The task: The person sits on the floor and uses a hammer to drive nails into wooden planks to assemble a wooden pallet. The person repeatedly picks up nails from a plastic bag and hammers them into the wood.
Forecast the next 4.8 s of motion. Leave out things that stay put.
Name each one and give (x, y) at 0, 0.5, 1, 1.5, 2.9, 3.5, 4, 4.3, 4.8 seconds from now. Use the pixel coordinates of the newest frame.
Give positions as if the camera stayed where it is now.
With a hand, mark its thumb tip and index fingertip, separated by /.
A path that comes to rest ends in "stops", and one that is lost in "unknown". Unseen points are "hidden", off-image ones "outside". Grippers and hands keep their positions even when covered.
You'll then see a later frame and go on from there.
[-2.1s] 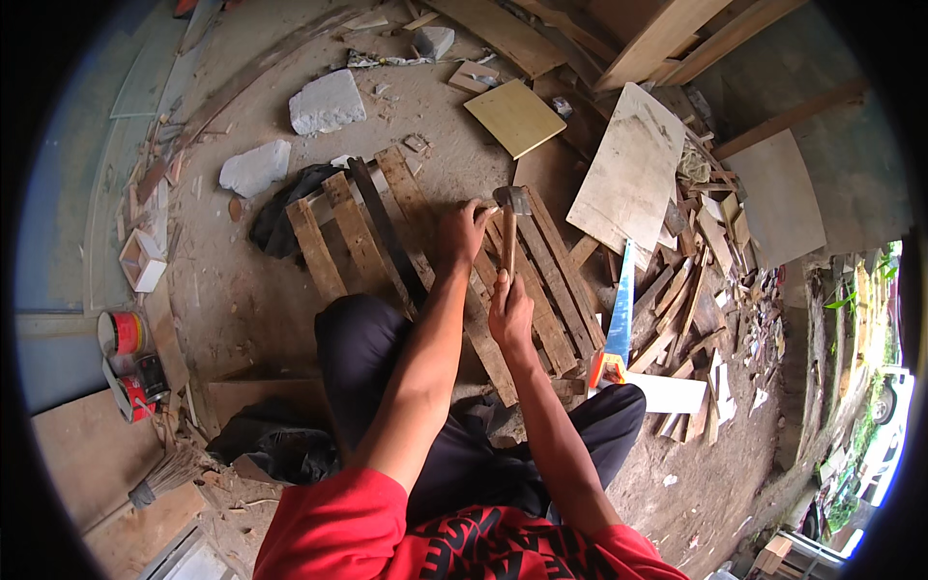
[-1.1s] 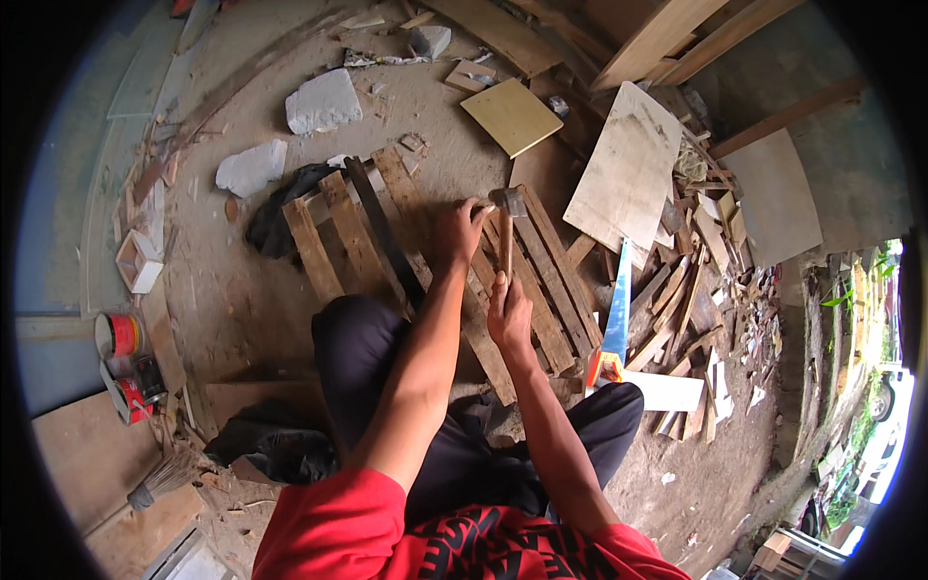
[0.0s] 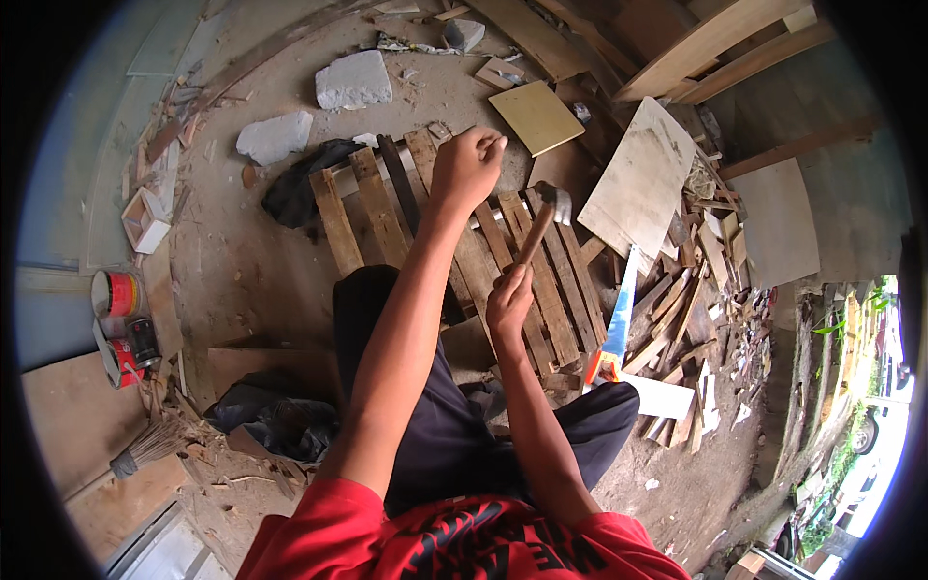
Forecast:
claw hammer with wooden handle: (538, 232) (522, 228) (528, 231) (531, 221) (551, 235) (551, 236) (515, 228) (513, 227) (551, 222)
left hand: (502, 145)/(492, 143) (524, 142)/(511, 141) (536, 140)/(524, 140) (536, 137)/(525, 138) (531, 132)/(518, 134) (530, 130)/(519, 131) stops
right hand: (518, 266)/(504, 276) (512, 262)/(500, 278) (511, 264)/(496, 276) (514, 259)/(498, 272) (519, 262)/(502, 278) (519, 266)/(500, 278) (511, 259)/(498, 279) (508, 248)/(499, 274) (526, 257)/(509, 271)

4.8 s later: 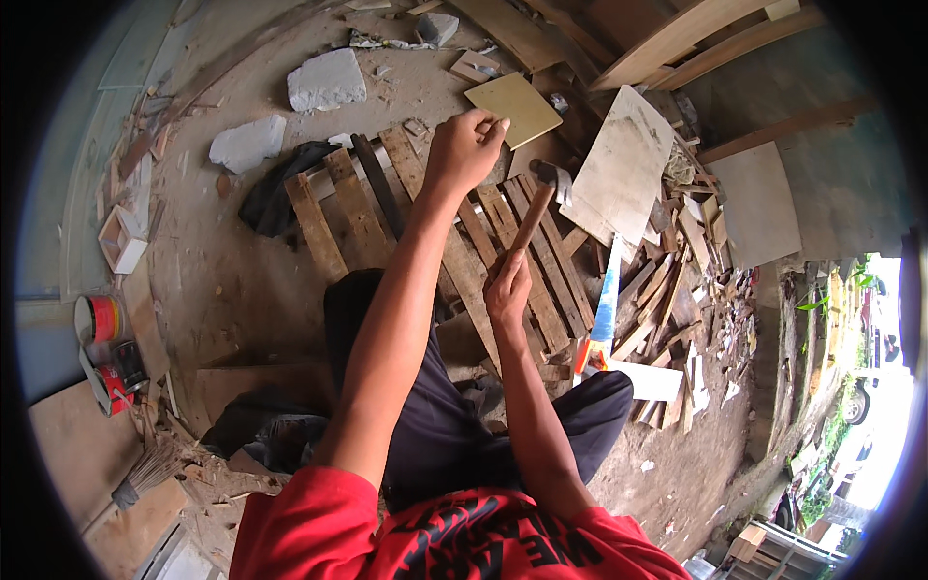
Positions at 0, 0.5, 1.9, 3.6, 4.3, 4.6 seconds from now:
claw hammer with wooden handle: (534, 215) (488, 226) (510, 199) (582, 376) (573, 375) (581, 371)
left hand: (505, 121)/(494, 125) (505, 121)/(495, 124) (504, 121)/(496, 126) (530, 256)/(529, 237) (499, 309)/(515, 275) (497, 307)/(509, 273)
right hand: (511, 251)/(494, 266) (492, 249)/(482, 275) (501, 237)/(490, 261) (562, 400)/(559, 408) (555, 395)/(556, 403) (560, 392)/(559, 399)

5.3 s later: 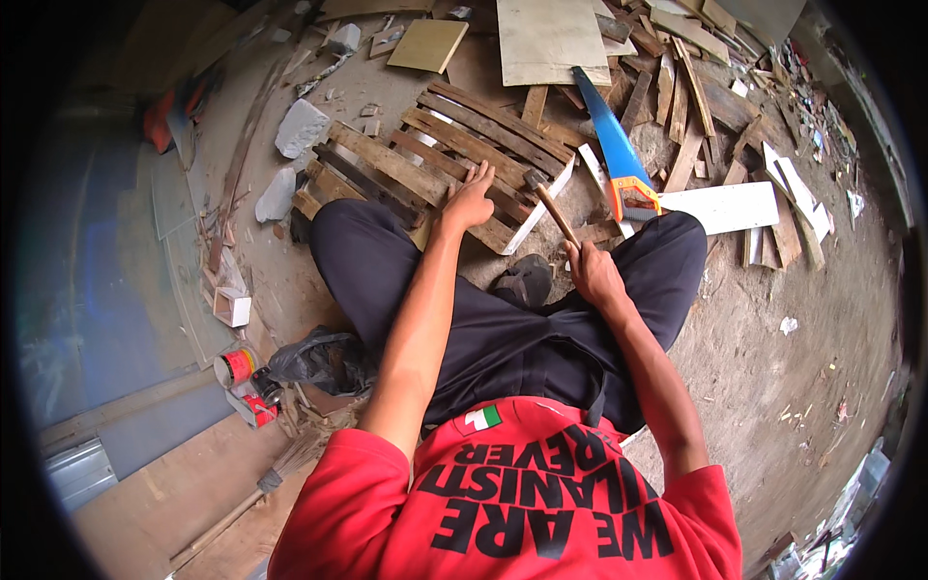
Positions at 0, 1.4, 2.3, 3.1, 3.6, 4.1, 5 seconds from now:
claw hammer with wooden handle: (554, 212) (458, 236) stops
black plastic bag of nails: (322, 361) (322, 361) (337, 352) (346, 354) (341, 347) stops
left hand: (485, 203)/(487, 167) (381, 342)/(376, 334) (368, 361)/(350, 359) (365, 373)/(360, 367) stops
right hand: (568, 248)/(583, 253) (513, 237)/(508, 220) (382, 337)/(367, 325) (373, 348)/(360, 349) (366, 354)/(360, 352) (371, 354)/(363, 343) (365, 352)/(359, 342)

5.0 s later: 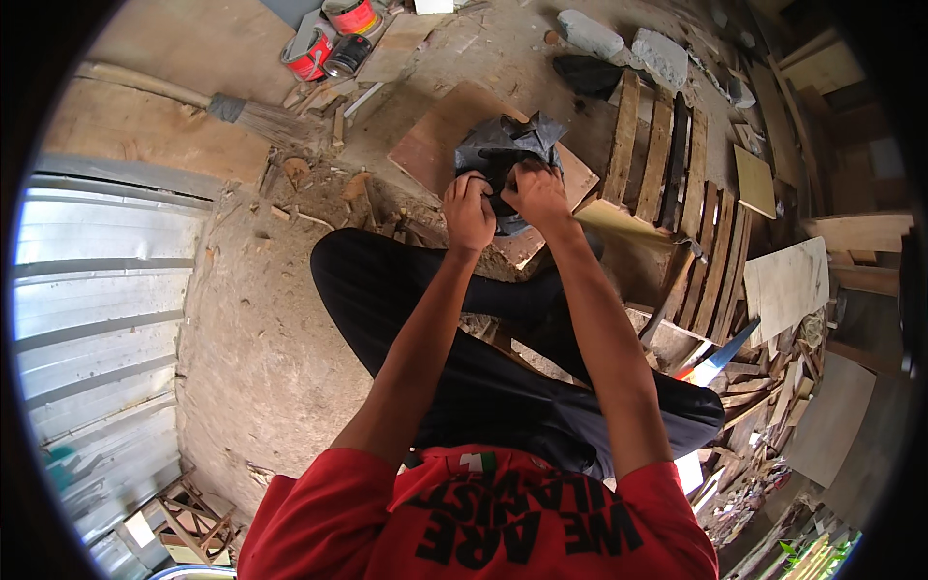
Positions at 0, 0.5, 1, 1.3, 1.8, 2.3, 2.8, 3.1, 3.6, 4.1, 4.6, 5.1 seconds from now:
claw hammer with wooden handle: (677, 283) (677, 283) (677, 283) (677, 283) (677, 283) (677, 283) (677, 283) (690, 255) (671, 257) (744, 238) (723, 216) (735, 223)
black plastic bag of nails: (508, 159) (500, 164) (532, 178) stops
small bunch of metal nails: hidden (511, 165) (526, 137) (542, 133) (640, 103) (737, 117) (721, 143) (707, 129) (727, 165) (713, 180) (715, 189) (712, 180)
left hand: (481, 197)/(485, 189) (479, 193)/(484, 185) (504, 136)/(510, 124) (536, 126)/(540, 117) (653, 85)/(641, 89) (763, 118)/(750, 114) (733, 148)/(730, 132) (729, 135)/(726, 131) (731, 170)/(725, 166) (713, 180)/(716, 175) (713, 186)/(715, 187) (713, 182)/(713, 178)
right hand: (504, 189)/(513, 177) (520, 163)/(519, 152) (549, 139)/(548, 138) (554, 131)/(546, 126) (736, 170)/(736, 186) (799, 219)/(809, 210) (753, 246)/(767, 249) (693, 260)/(705, 272) (660, 267)/(675, 271) (741, 216)/(737, 231) (725, 194)/(714, 204) (737, 201)/(726, 210)

